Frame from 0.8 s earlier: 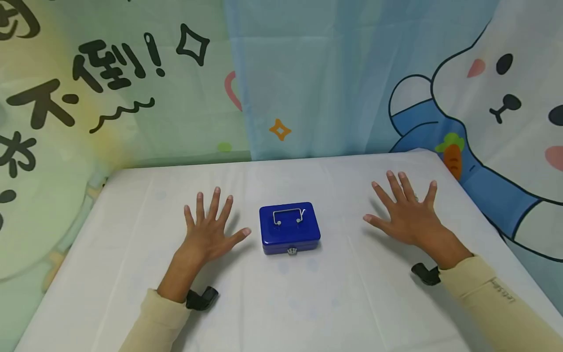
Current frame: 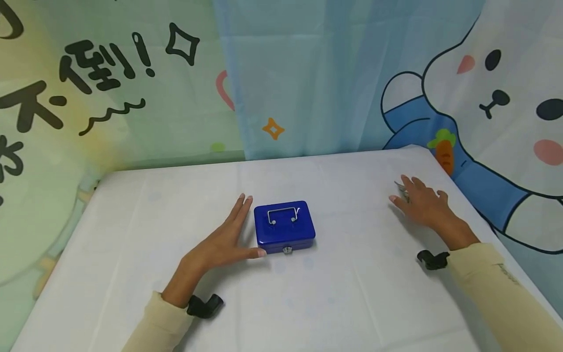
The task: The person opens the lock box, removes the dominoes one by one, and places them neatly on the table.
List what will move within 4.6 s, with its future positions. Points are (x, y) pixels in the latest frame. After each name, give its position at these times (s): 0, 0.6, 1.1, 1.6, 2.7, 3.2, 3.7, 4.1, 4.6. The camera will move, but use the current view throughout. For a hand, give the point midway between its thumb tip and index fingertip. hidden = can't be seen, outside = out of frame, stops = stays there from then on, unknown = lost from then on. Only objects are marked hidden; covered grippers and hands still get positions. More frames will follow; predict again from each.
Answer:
small silver keys on a ring: (402, 190) (404, 188) (402, 187) (399, 189) (367, 188) (333, 218) (304, 245) (298, 251) (298, 245)
left hand: (271, 221) (276, 227) (278, 232) (279, 233) (279, 232) (277, 231) (278, 230) (277, 226) (275, 219)
right hand: (404, 187) (410, 190) (409, 190) (408, 192) (375, 192) (345, 217) (320, 244) (312, 251) (311, 246)

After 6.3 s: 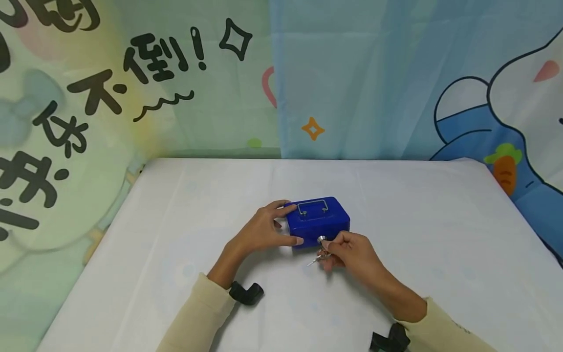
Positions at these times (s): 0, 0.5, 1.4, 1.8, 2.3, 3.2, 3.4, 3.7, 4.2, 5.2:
blue metal lock box: (318, 222) (317, 222) (316, 225) (316, 227) (316, 230) (317, 235) stops
small silver keys on a ring: (321, 253) (321, 249) (315, 269) stops
right hand: (336, 246) (336, 244) (342, 261) (347, 225) (344, 229) (345, 234) (345, 234) (345, 233) (346, 229) (347, 208)

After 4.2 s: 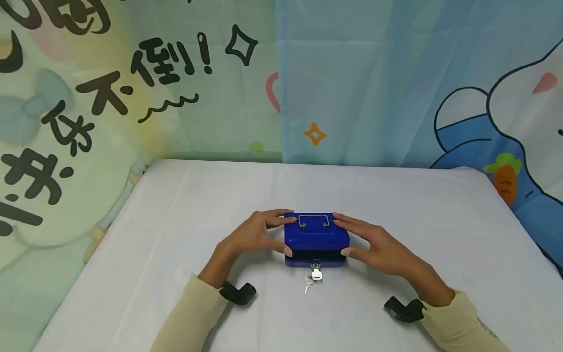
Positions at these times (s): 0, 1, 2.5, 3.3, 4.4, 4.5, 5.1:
blue metal lock box: (316, 240) (314, 237) (314, 228) stops
black domino: hidden hidden (324, 235) (324, 235) hidden hidden (323, 246)
left hand: (305, 232) (304, 216) (300, 217) stops
right hand: (346, 234) (348, 213) (350, 200) (346, 206) (328, 236) (323, 234) (333, 238)

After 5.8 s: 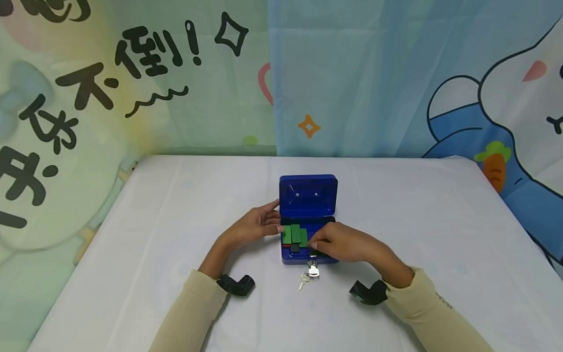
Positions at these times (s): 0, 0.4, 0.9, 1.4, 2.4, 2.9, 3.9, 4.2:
black domino: (316, 250) (316, 250) (316, 248) (315, 240) (356, 220) (361, 226) stops
right hand: (321, 246) (320, 248) (320, 246) (320, 230) (364, 209) (370, 215) stops

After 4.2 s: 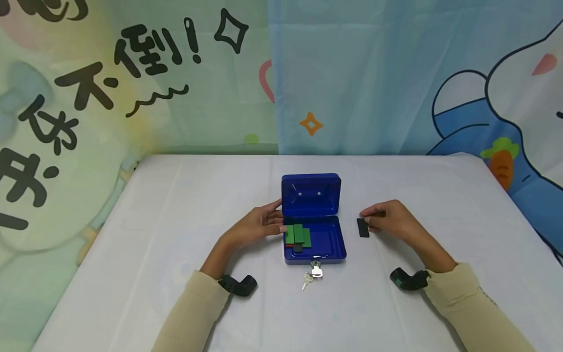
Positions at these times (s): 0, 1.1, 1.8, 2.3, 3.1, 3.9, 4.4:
green domino: (298, 233) (298, 233) (298, 233) (298, 233) (298, 233) (298, 248) (297, 250)
green domino: (306, 238) (306, 238) (306, 238) (306, 238) (306, 238) (308, 245) (309, 250)
right hand: (371, 216) (371, 208) (356, 206) (340, 211) (319, 217) (312, 227) (310, 231)

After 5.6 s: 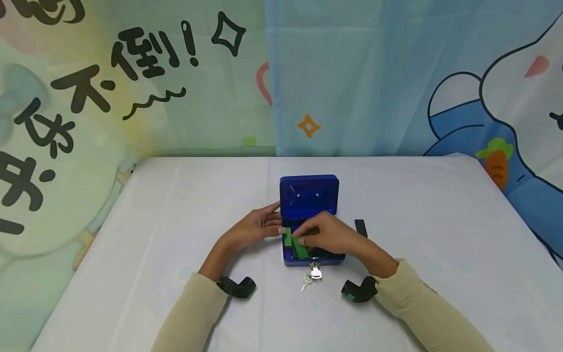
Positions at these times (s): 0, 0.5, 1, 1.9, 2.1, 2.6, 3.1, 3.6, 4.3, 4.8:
green domino: (300, 247) (311, 237) (324, 234) (353, 227) (361, 225) (372, 225) (378, 226) stops
right hand: (308, 237) (318, 226) (333, 222) (360, 215) (367, 213) (379, 213) (384, 214) stops

